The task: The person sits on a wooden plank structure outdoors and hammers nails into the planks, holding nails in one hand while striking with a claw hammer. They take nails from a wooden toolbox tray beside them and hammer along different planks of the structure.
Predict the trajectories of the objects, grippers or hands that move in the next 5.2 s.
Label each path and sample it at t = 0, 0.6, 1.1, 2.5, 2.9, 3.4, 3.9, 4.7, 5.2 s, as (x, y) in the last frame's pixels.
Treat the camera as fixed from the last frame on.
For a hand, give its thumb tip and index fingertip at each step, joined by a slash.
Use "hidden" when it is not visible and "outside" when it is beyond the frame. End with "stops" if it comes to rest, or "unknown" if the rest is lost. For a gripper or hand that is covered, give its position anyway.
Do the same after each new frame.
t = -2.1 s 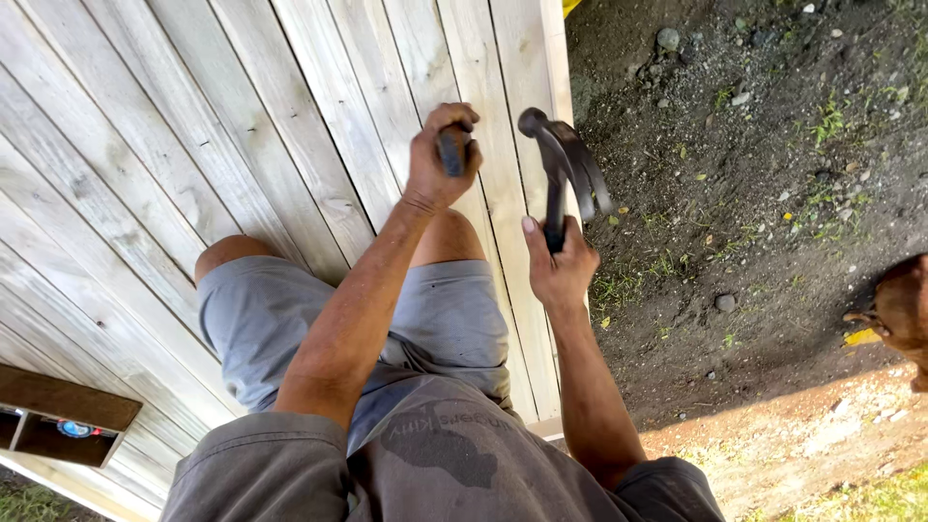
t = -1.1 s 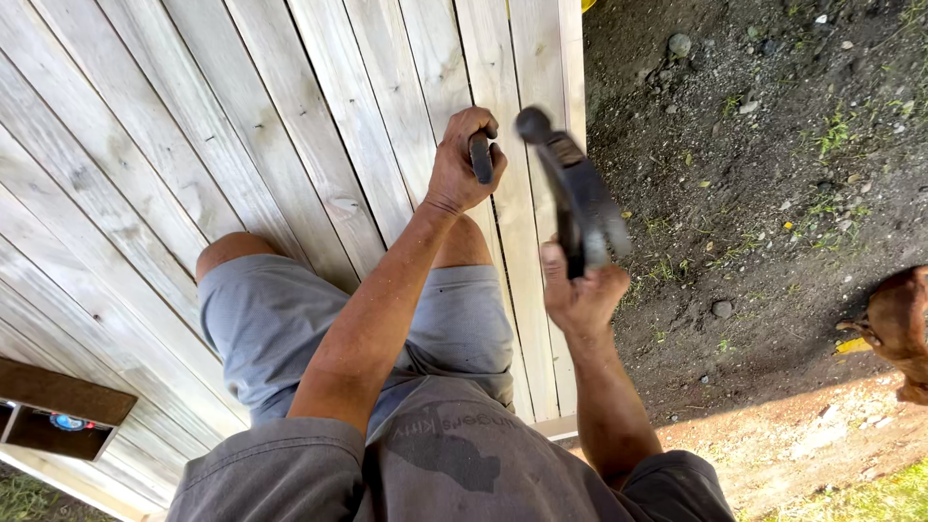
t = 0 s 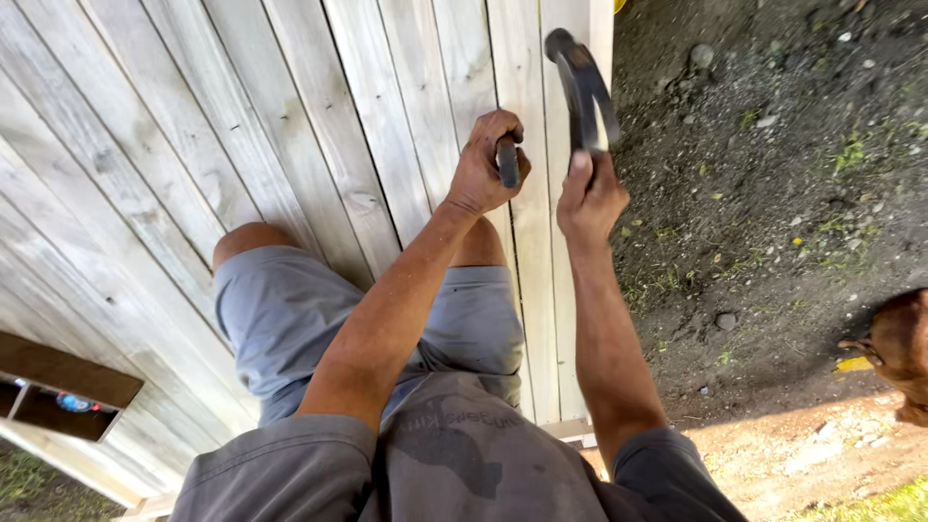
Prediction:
black claw hammer: (583, 109) (543, 158) (550, 164) (496, 118) (492, 121) (483, 102) (323, 190) (290, 211) (275, 248)
rusty brown metal wedge tool: (506, 160) (508, 167) (496, 207) (458, 180) (456, 178) (366, 201) (239, 224) (225, 209) (239, 218)
left hand: (515, 155)/(514, 135) (520, 162)/(520, 141) (514, 203)/(507, 188) (478, 175)/(468, 152) (477, 174)/(467, 149) (385, 196)/(365, 172) (258, 211)/(227, 199) (246, 203)/(220, 185) (254, 212)/(232, 193)
right hand: (579, 159)/(573, 164) (542, 176)/(542, 198) (552, 187)/(551, 213) (504, 140)/(513, 158) (499, 146)/(509, 165) (481, 119)/(506, 154) (331, 224)/(367, 238) (293, 257)/(334, 271) (280, 304)/(320, 296)

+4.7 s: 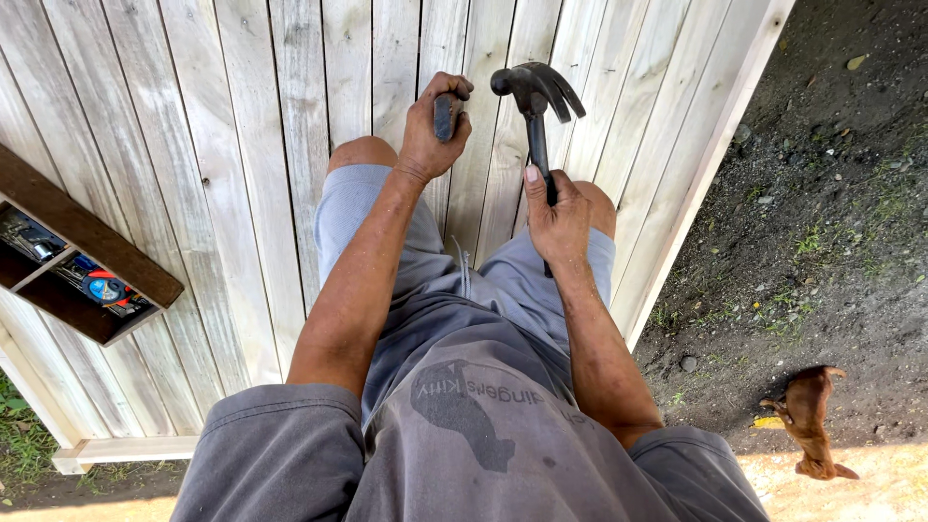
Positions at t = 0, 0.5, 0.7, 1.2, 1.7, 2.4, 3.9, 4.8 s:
black claw hammer: (536, 130) (546, 153) (543, 190) (534, 193) (570, 135) (533, 112) (535, 168) (612, 147)
rusty brown metal wedge tool: (445, 116) (456, 128) (475, 128) (476, 127) (474, 128) (472, 128) (474, 139) (470, 145)
left hand: (462, 118)/(461, 92) (467, 127)/(469, 103) (483, 131)/(481, 107) (490, 130)/(481, 110) (480, 129)/(478, 106) (477, 126)/(477, 105) (477, 131)/(478, 117) (474, 142)/(479, 116)
right hand: (529, 171)/(536, 199) (545, 201)/(546, 211) (530, 224)/(540, 214) (532, 228)/(542, 207) (562, 190)/(551, 185) (508, 120)/(512, 108) (524, 189)/(543, 217) (561, 155)/(558, 143)

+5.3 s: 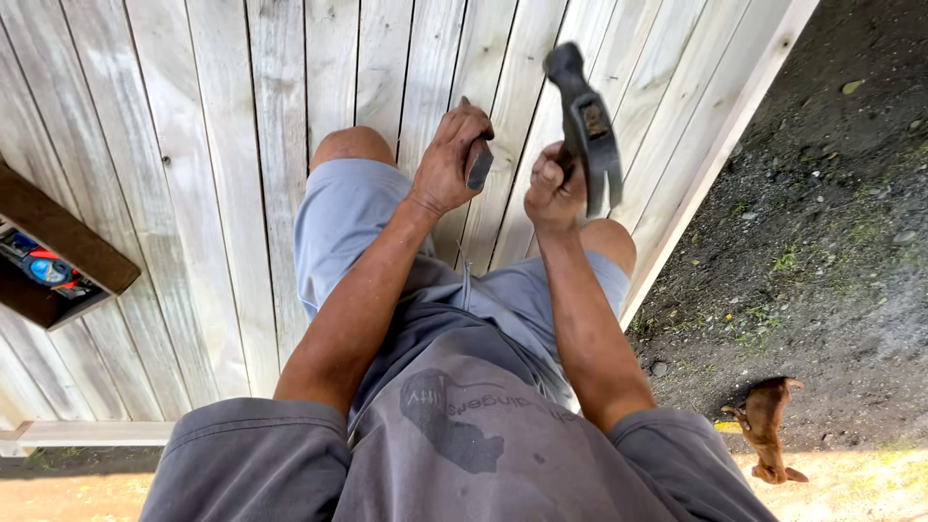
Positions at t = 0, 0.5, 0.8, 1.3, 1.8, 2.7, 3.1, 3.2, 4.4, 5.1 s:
black claw hammer: (583, 133) (556, 116) (503, 129) (546, 193) (643, 203) (701, 193) (671, 214) (669, 215) (647, 103) (681, 141)
rusty brown metal wedge tool: (476, 157) (445, 136) (450, 143) (501, 153) (569, 150) (636, 167) (635, 165) (628, 165) (625, 164) (620, 169)
left hand: (479, 145)/(485, 134) (458, 136)/(460, 110) (463, 139)/(462, 110) (523, 146)/(523, 136) (592, 143)/(593, 130) (642, 163)/(651, 144) (641, 170)/(652, 141) (638, 170)/(647, 142) (635, 165)/(640, 142) (630, 168)/(634, 160)
right hand: (552, 159)/(545, 153) (532, 142)/(536, 142) (494, 147)/(512, 167) (530, 219)/(536, 240) (621, 223)/(620, 249) (678, 222)/(669, 244) (655, 251)/(663, 270) (655, 250)/(661, 263) (661, 124)/(648, 144) (681, 160)/(668, 160)

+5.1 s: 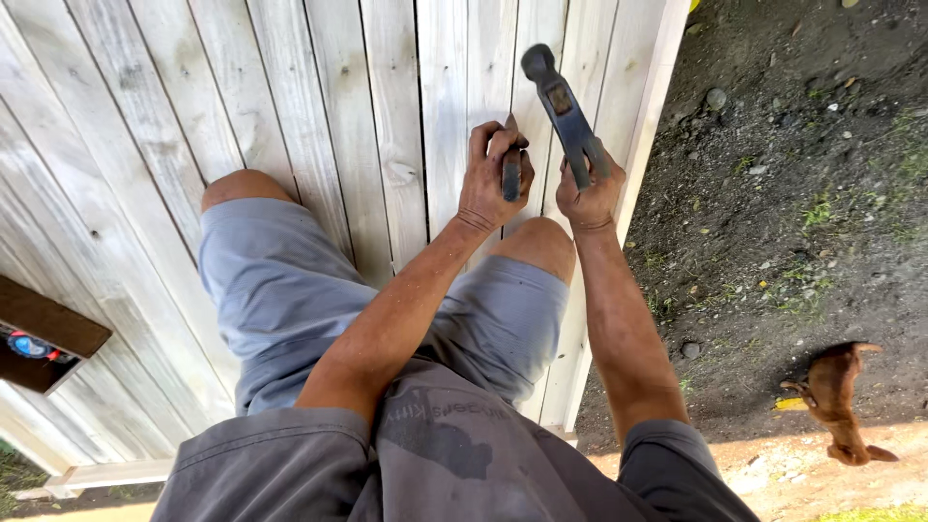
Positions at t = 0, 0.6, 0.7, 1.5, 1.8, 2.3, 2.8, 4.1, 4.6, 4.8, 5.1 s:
black claw hammer: (568, 123) (538, 126) (542, 141) (529, 234) (561, 248) (544, 246) (569, 176) (477, 109) (482, 103) (483, 104) (494, 125)
rusty brown metal wedge tool: (512, 165) (436, 165) (432, 165) (486, 172) (488, 171) (487, 170) (471, 170) (471, 170) (464, 183) (469, 158) (430, 205)
left hand: (524, 162)/(523, 153) (454, 160)/(445, 144) (453, 156)/(444, 139) (490, 165)/(491, 145) (493, 169)/(491, 145) (497, 170)/(492, 145) (481, 161)/(478, 143) (481, 163)/(474, 140) (483, 183)/(470, 154) (480, 154)/(470, 127) (441, 196)/(431, 177)
right hand: (570, 145)/(564, 145) (546, 149)/(548, 186) (551, 166)/(545, 202) (536, 276)/(540, 260) (554, 292)/(549, 276) (551, 282)/(549, 275) (566, 233)/(551, 233) (482, 124)/(508, 140) (486, 126)/(505, 161) (494, 133)/(516, 169) (504, 156)/(512, 186)

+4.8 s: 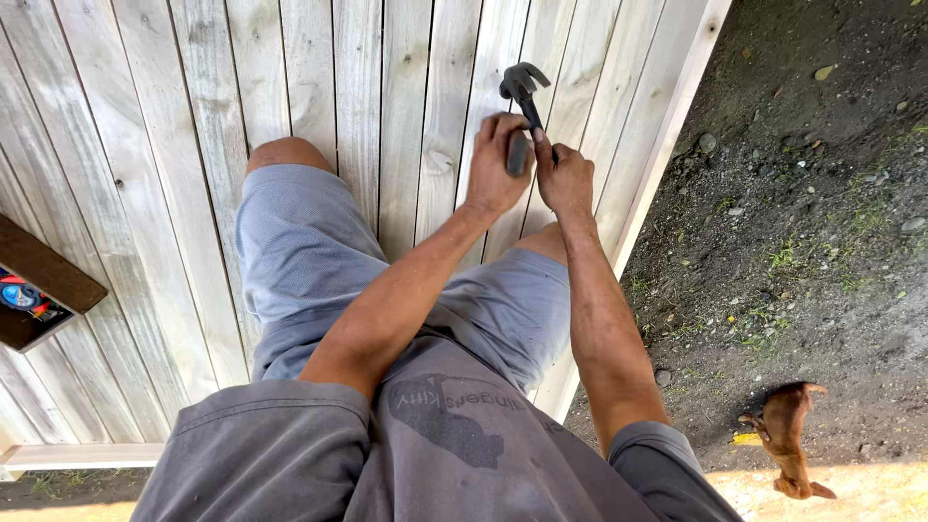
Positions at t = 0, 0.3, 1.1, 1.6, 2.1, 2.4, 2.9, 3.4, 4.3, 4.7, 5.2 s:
black claw hammer: (529, 107) (541, 125) (586, 121) (484, 103) (478, 103) (485, 107) (476, 118) (356, 86) (53, 115) (103, 80) (9, 80)
rusty brown metal wedge tool: (516, 151) (478, 187) (471, 157) (464, 155) (459, 151) (462, 163) (450, 163) (333, 122) (88, 203) (98, 199) (106, 201)
left hand: (526, 149)/(523, 122) (488, 182)/(485, 161) (482, 149)/(478, 127) (476, 150)/(470, 125) (471, 146)/(465, 123) (473, 161)/(469, 133) (466, 156)/(459, 136) (347, 123)/(324, 93) (93, 153)/(32, 157) (102, 149)/(49, 150) (111, 150)/(62, 152)
right hand: (537, 134)/(549, 171) (549, 152)/(546, 184) (587, 181)/(556, 178) (490, 121)/(503, 137) (480, 120)/(499, 131) (492, 135)/(499, 141) (473, 141)/(493, 172) (366, 131)/(391, 147) (64, 132)/(95, 108) (115, 76)/(114, 58) (26, 69)/outside

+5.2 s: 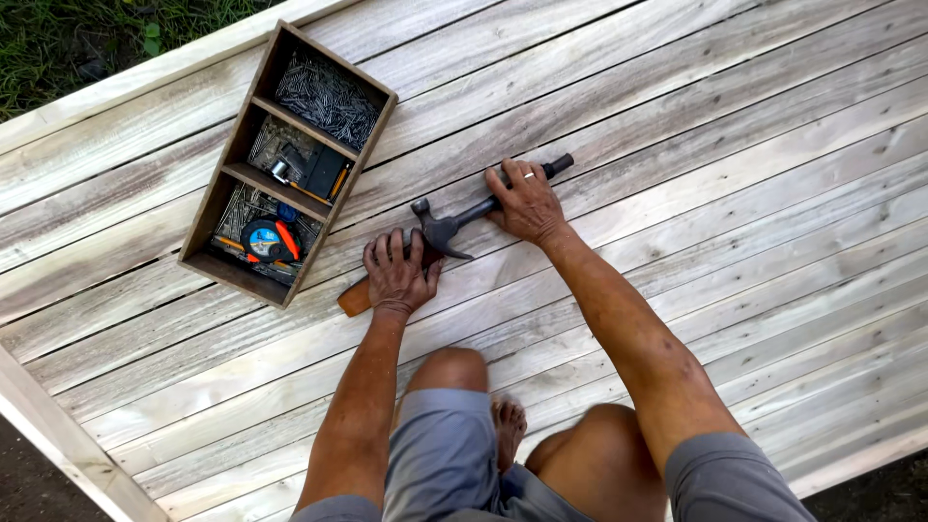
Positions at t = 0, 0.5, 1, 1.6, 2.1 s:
black claw hammer: (476, 212) (479, 201) (475, 191) (365, 278) (248, 309)
rusty brown metal wedge tool: (389, 276) (387, 271) (355, 304) (257, 374) (221, 433)
wooden toolbox tray with nails and tools: (290, 162) (290, 162) (290, 162) (277, 244) (189, 375)
left hand: (438, 265)/(416, 233) (442, 261)/(422, 233) (386, 268)/(371, 244) (252, 330)/(202, 326) (204, 398)/(139, 426)
right hand: (486, 216)/(487, 171) (481, 204)/(490, 156) (469, 195)/(477, 163) (364, 284)/(363, 266) (248, 320)/(227, 293)

